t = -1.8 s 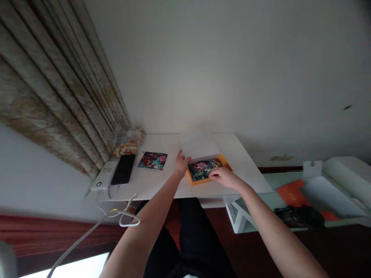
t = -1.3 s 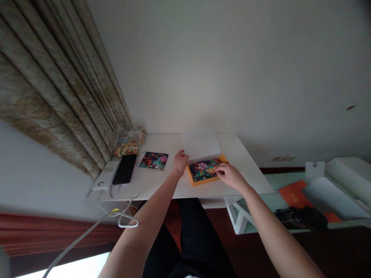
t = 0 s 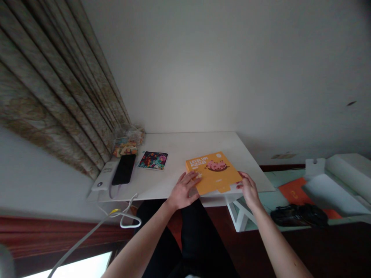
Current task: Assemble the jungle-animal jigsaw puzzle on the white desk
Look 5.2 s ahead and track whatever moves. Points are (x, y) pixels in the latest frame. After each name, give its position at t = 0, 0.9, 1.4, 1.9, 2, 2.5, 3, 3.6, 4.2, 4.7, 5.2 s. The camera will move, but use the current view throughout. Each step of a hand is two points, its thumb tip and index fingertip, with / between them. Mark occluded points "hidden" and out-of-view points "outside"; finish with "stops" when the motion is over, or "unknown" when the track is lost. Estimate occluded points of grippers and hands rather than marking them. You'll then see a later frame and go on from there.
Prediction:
orange puzzle box: (211, 171) (210, 167) (214, 160) (229, 138) (228, 136) stops
clear plastic zip bag: (126, 144) (126, 144) (126, 144) (126, 144) (126, 144) (126, 144) (126, 144) (126, 144) (132, 143) (126, 142) (137, 131)
left hand: (199, 195)/(202, 179) (195, 182)/(202, 178) (182, 175)/(185, 170) (180, 175)/(182, 170) (180, 175)/(181, 169) (180, 174)/(181, 169) (179, 173)/(181, 168) (192, 144)/(194, 139) (129, 132)/(130, 121) (121, 125)/(121, 128) (129, 110)/(130, 112)
right hand: (241, 177)/(236, 173) (217, 177)/(213, 170) (210, 172)/(208, 163) (223, 146)/(225, 138) (222, 143)/(225, 136) (218, 141)/(225, 133) (210, 165)/(212, 159) (206, 166)/(209, 162) stops

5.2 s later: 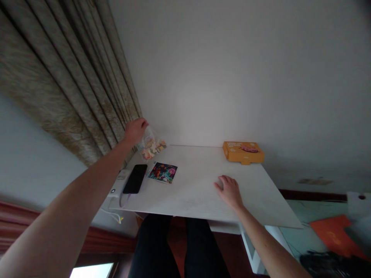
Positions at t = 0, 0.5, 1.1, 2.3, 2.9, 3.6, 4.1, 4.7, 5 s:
clear plastic zip bag: (151, 144) (184, 162) (203, 179) (209, 180) (210, 181) (210, 183) (217, 182) (219, 179) (218, 179)
left hand: (147, 125)/(147, 127) (183, 139)/(184, 141) (202, 154)/(202, 154) (201, 189)/(212, 187) (202, 185)/(206, 187) (187, 194)/(191, 192) (185, 193)/(189, 190) (174, 180)/(176, 173) (175, 177)/(179, 175)
right hand: (216, 183)/(218, 179) (217, 183)/(218, 179) (217, 182)/(219, 177) (221, 180)/(220, 182) (221, 180)/(220, 183) (224, 181)/(222, 183) (234, 181)/(232, 182) (237, 179)/(236, 180) (236, 178)/(236, 179)

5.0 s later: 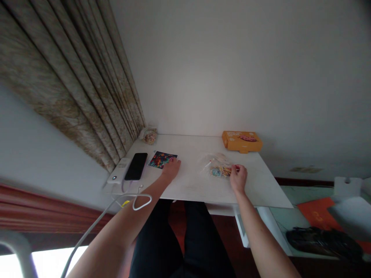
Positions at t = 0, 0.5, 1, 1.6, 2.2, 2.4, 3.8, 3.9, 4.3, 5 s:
folded colorful picture leaflet: (162, 160) (167, 152) (175, 158) (180, 166) (180, 167) (181, 169) (163, 159) (164, 159) (172, 160) (181, 162)
left hand: (175, 165)/(178, 163) (165, 157)/(169, 154) (160, 158)/(162, 160) (163, 169)/(166, 169) (165, 172)/(166, 168) (166, 175)/(164, 162) (161, 163)/(150, 150) (160, 162)/(147, 149) (162, 166)/(153, 153) (170, 178)/(174, 173)
right hand: (234, 165)/(233, 166) (236, 165)/(236, 166) (195, 182)/(196, 181) (195, 176)/(194, 170) (196, 176)/(197, 169) (196, 176)/(197, 168) (195, 177)/(195, 176) (191, 178)/(191, 180) (182, 176)/(182, 172) (182, 171)/(185, 166)

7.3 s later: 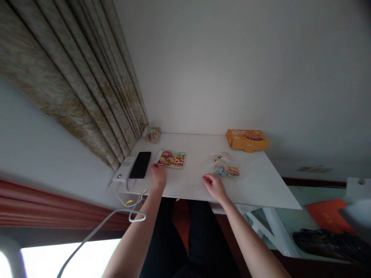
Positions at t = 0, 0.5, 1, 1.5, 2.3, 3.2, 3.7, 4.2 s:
folded colorful picture leaflet: (171, 159) (168, 157) (165, 153) stops
clear plastic zip bag: (223, 165) (223, 165) (223, 165) (223, 165) (223, 164) (219, 166) (217, 165) (215, 169)
left hand: (166, 164)/(160, 164) (180, 164)/(181, 158) (177, 160)/(177, 154) (177, 161)/(177, 155) (215, 176)/(218, 171) (205, 168)/(206, 170) (202, 176)/(207, 179) (196, 172)/(198, 174)
right hand: (202, 178)/(201, 181) (201, 178)/(201, 182) (200, 179)/(201, 183) (217, 175)/(217, 178) (234, 171)/(238, 166) (234, 174)/(235, 167) (235, 169)/(233, 167) (230, 171)/(229, 173)

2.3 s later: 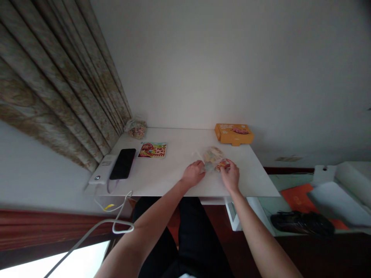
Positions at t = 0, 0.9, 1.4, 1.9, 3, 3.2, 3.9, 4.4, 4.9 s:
clear plastic zip bag: (212, 158) (208, 161) (207, 160) (204, 165) (203, 164) (207, 163) (166, 141) (151, 141) (203, 163)
left hand: (204, 171)/(207, 166) (195, 164)/(196, 165) (191, 173)/(196, 175) (185, 169)/(188, 170) (181, 165)/(180, 152) (202, 184)/(205, 161) (168, 126)/(171, 126) (152, 124)/(156, 124) (193, 157)/(200, 154)
right hand: (223, 165)/(226, 160) (222, 168)/(223, 161) (223, 163)/(222, 161) (219, 165)/(218, 167) (215, 168)/(214, 166) (214, 167)/(214, 166) (219, 165)/(217, 166) (217, 166)/(216, 168) (214, 168)/(209, 172)

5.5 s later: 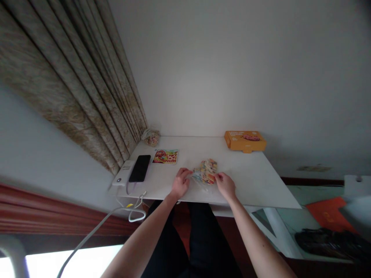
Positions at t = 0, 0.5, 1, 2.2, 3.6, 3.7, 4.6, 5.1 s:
clear plastic zip bag: (205, 174) (212, 173) (210, 173) (214, 174) (231, 171) (235, 171) (219, 166) (163, 123)
left hand: (186, 179)/(193, 174) (183, 173)/(185, 167) (194, 180)/(196, 178) (208, 188)/(211, 177) (214, 187)/(219, 178) (213, 186)/(218, 176) (221, 164)/(220, 169) (169, 133)/(168, 131)
right hand: (215, 174)/(215, 178) (224, 168)/(225, 171) (226, 164)/(228, 168) (225, 160)/(226, 163) (243, 160)/(243, 164) (250, 159)/(250, 163) (239, 165)/(238, 169) (221, 171)/(220, 172)

